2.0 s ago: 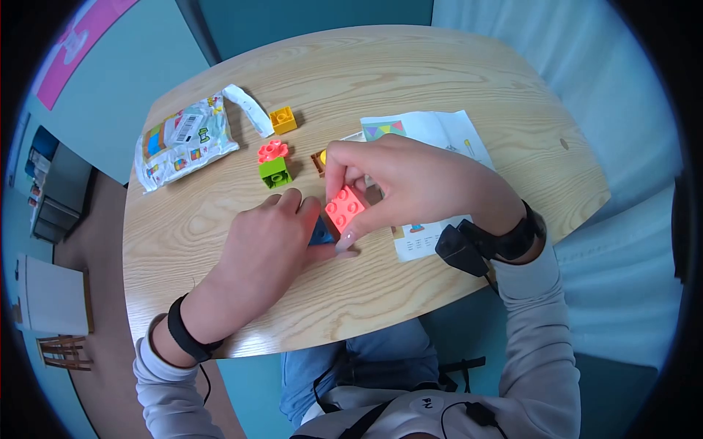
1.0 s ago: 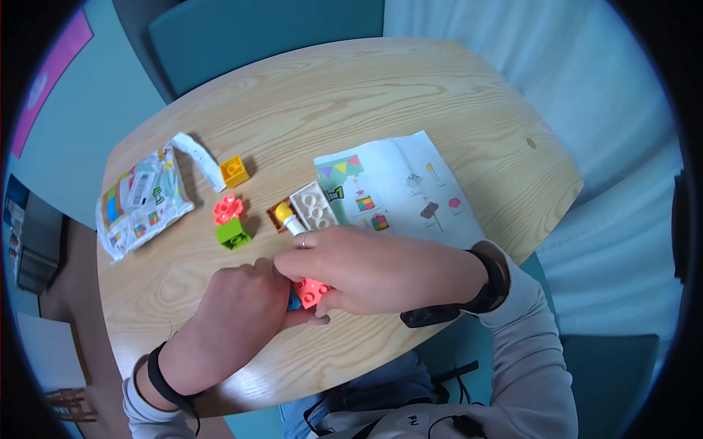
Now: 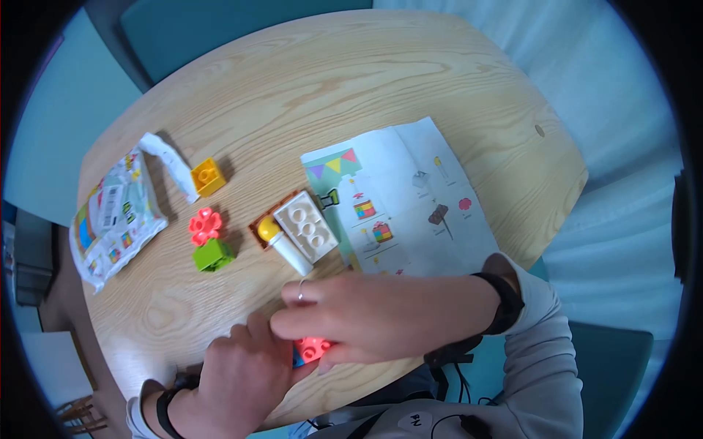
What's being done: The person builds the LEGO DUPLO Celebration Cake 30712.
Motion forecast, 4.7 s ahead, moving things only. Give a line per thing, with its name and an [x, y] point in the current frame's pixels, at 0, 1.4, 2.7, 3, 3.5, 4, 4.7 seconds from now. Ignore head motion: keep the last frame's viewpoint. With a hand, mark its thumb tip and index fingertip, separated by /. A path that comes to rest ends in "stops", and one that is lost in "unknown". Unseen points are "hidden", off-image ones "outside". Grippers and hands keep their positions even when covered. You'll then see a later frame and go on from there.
lime green square brick: [213, 256] [220, 268] [131, 247] [165, 232] [217, 247] [244, 260] [220, 242]
yellow square brick: [208, 178] [208, 178] [188, 235] [220, 228] [242, 218] [268, 210] [260, 210]
left hand: [317, 361]/[265, 334] [230, 286]/[206, 258] [95, 298]/[95, 223] [107, 254]/[138, 193] [191, 276]/[206, 212] [202, 280]/[229, 217] [158, 261]/[206, 211]
right hand: [323, 358]/[311, 335] [312, 155]/[319, 170] [188, 348]/[150, 196] [219, 306]/[189, 193] [229, 225]/[202, 183] [274, 160]/[227, 169] [226, 240]/[219, 202]

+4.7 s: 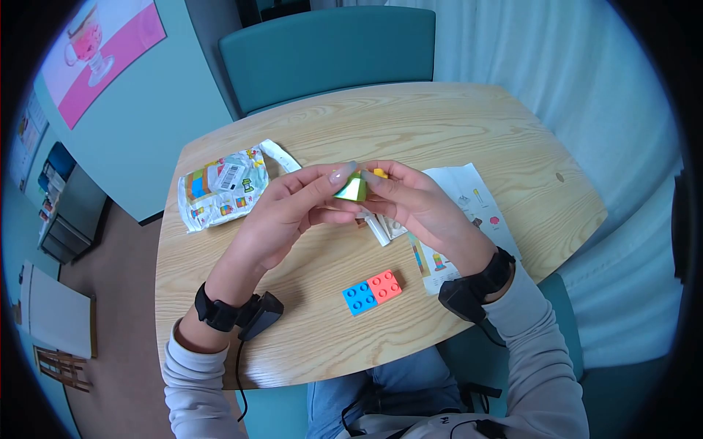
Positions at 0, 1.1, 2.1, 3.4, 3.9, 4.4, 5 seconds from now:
lime green square brick: [351, 188] [358, 295] [357, 292] [353, 291] [353, 291] [353, 291] [357, 307]
yellow square brick: [379, 175] [384, 189] [381, 288] [381, 286] [381, 286] [381, 286] hidden
brown rectangular plate: [360, 215] [360, 215] [360, 215] [357, 210] [355, 160] [378, 169] [370, 285]
left hand: [334, 168]/[351, 167] [360, 315]/[346, 281] [356, 315]/[351, 278] [357, 222]/[353, 202] [340, 183]/[328, 165] [344, 146]/[356, 174] [349, 319]/[338, 277]
right hand: [375, 166]/[359, 165] [374, 208]/[367, 185] [388, 305]/[392, 276] [404, 170]/[404, 161] [403, 154]/[403, 146] [388, 178]/[375, 143] [380, 306]/[368, 266]

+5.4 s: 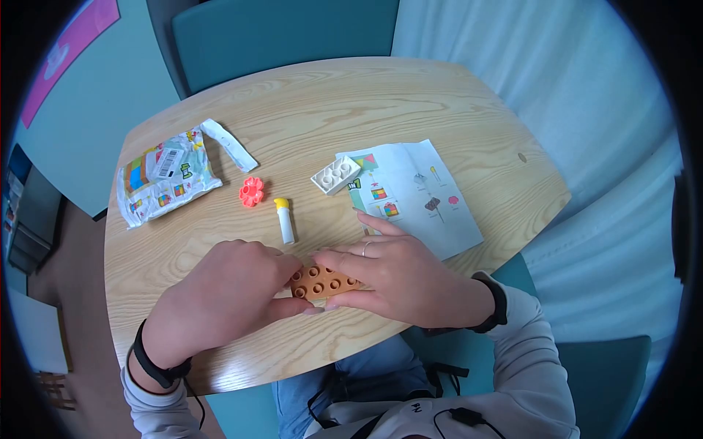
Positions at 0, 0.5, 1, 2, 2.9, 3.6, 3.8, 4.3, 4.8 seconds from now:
white curved brick: [336, 175] [336, 175] [336, 175] hidden [296, 98] [324, 275] [325, 276] [330, 278] [327, 288]
white toy candle with yellow flame: [286, 221] [286, 221] [324, 201] [350, 180] [380, 118] [363, 122] [353, 161] [337, 226] [330, 265]
left hand: [303, 309]/[282, 282] [302, 316]/[283, 272] [293, 163]/[279, 154] [323, 181]/[319, 163] [296, 89]/[302, 78] [329, 311]/[323, 256] [328, 309]/[309, 263] [329, 304]/[301, 276] [340, 310]/[304, 281]
right hand: [334, 307]/[319, 257] [312, 205]/[321, 186] [334, 237]/[347, 221] [377, 201]/[351, 170] [370, 142]/[374, 117] [353, 141]/[360, 115] [344, 181]/[348, 148] [333, 250]/[336, 222] [327, 289]/[340, 263]

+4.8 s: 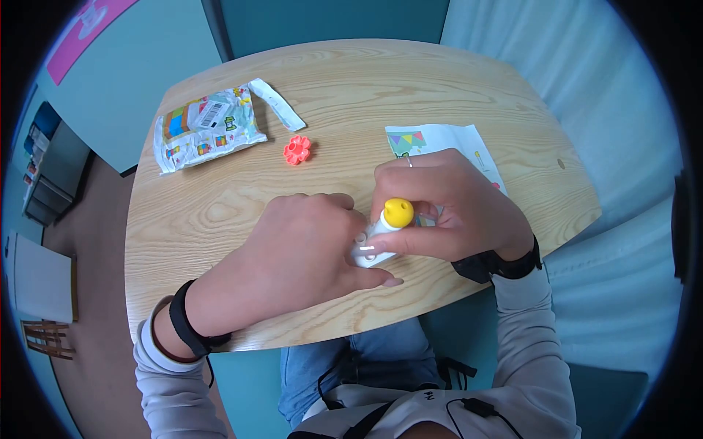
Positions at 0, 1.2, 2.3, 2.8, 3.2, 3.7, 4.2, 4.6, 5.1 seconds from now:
white toy candle with yellow flame: [388, 223] [409, 200] [375, 234] [375, 234] [375, 234] [375, 234] [369, 234] [371, 231] [377, 243]
coral flower piece: [298, 149] [298, 149] [300, 147] [355, 124] [404, 157] [452, 148] [477, 109] [413, 205] [409, 214]
left hand: [381, 277]/[347, 242] [376, 282]/[340, 243] [313, 160]/[302, 132] [351, 102]/[356, 108] [401, 171]/[397, 88] [431, 144]/[406, 66] [359, 281]/[379, 208] [365, 263]/[371, 230] [357, 267]/[371, 236]
right hand: [378, 249]/[395, 224] [382, 232]/[401, 207] [389, 274]/[393, 232] [410, 188]/[406, 85] [408, 192]/[399, 124] [441, 194]/[442, 113] [466, 140]/[466, 86] [420, 261]/[396, 174] [406, 276]/[390, 186]

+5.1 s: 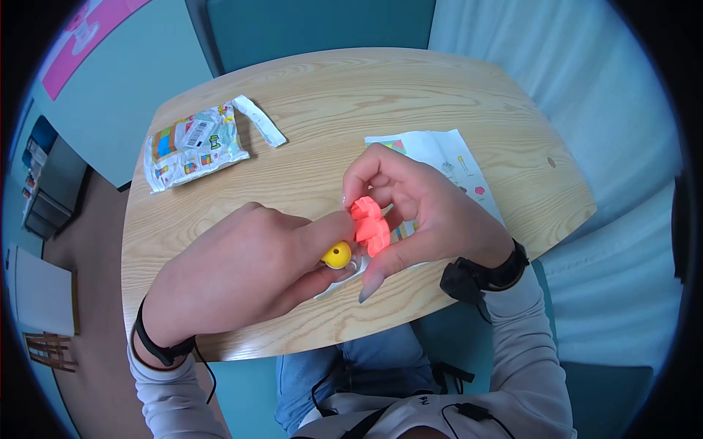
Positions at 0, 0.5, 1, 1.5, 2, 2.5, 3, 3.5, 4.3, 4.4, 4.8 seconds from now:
white curved brick: [344, 275] [344, 275] [344, 275] [344, 275] [344, 275] [344, 275] [344, 275] hidden hidden hidden [322, 291]
white toy candle with yellow flame: [337, 256] [320, 256] [307, 262] [305, 275] [304, 275] [293, 280] [320, 253] [353, 274] [335, 253] [341, 256] [322, 244]
coral flower piece: [370, 226] [386, 197] [356, 245] [348, 263] [346, 263] [342, 267] [351, 259] [330, 284] [353, 282] [357, 287] [335, 278]
left hand: [323, 279]/[334, 249] [326, 271]/[316, 249] [316, 284]/[302, 252] [312, 291]/[293, 264] [312, 294]/[292, 264] [306, 301]/[285, 269] [326, 275]/[311, 243] [340, 287]/[337, 259] [328, 277]/[322, 263] [331, 285]/[328, 262] [273, 243]/[249, 191]
right hand: [368, 287]/[349, 200] [381, 263]/[358, 173] [369, 298]/[339, 225] [361, 304]/[340, 246] [358, 305]/[338, 255] [355, 297]/[344, 262] [366, 312]/[338, 221] [366, 310]/[327, 221] [354, 315]/[328, 235] [352, 319]/[329, 241] [348, 304]/[334, 243]

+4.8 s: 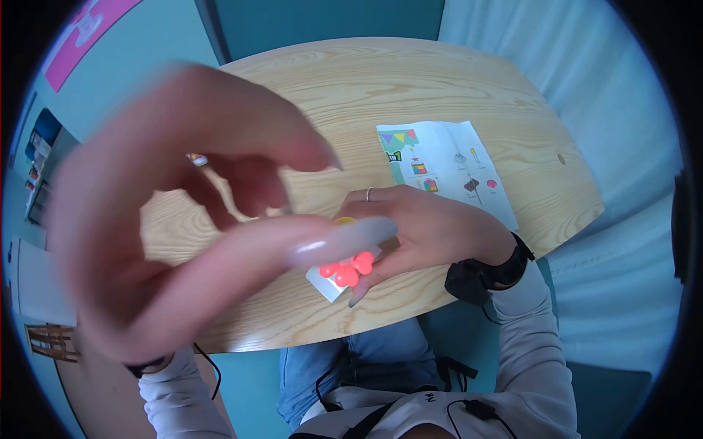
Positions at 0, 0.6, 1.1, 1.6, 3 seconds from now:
white toy candle with yellow flame: [345, 223] [347, 238] [337, 242] [349, 242] [349, 242]
right hand: [360, 295]/[346, 231] [371, 277]/[347, 241] [373, 278]/[348, 241] [477, 363]/[473, 344] [459, 416]/[455, 402]

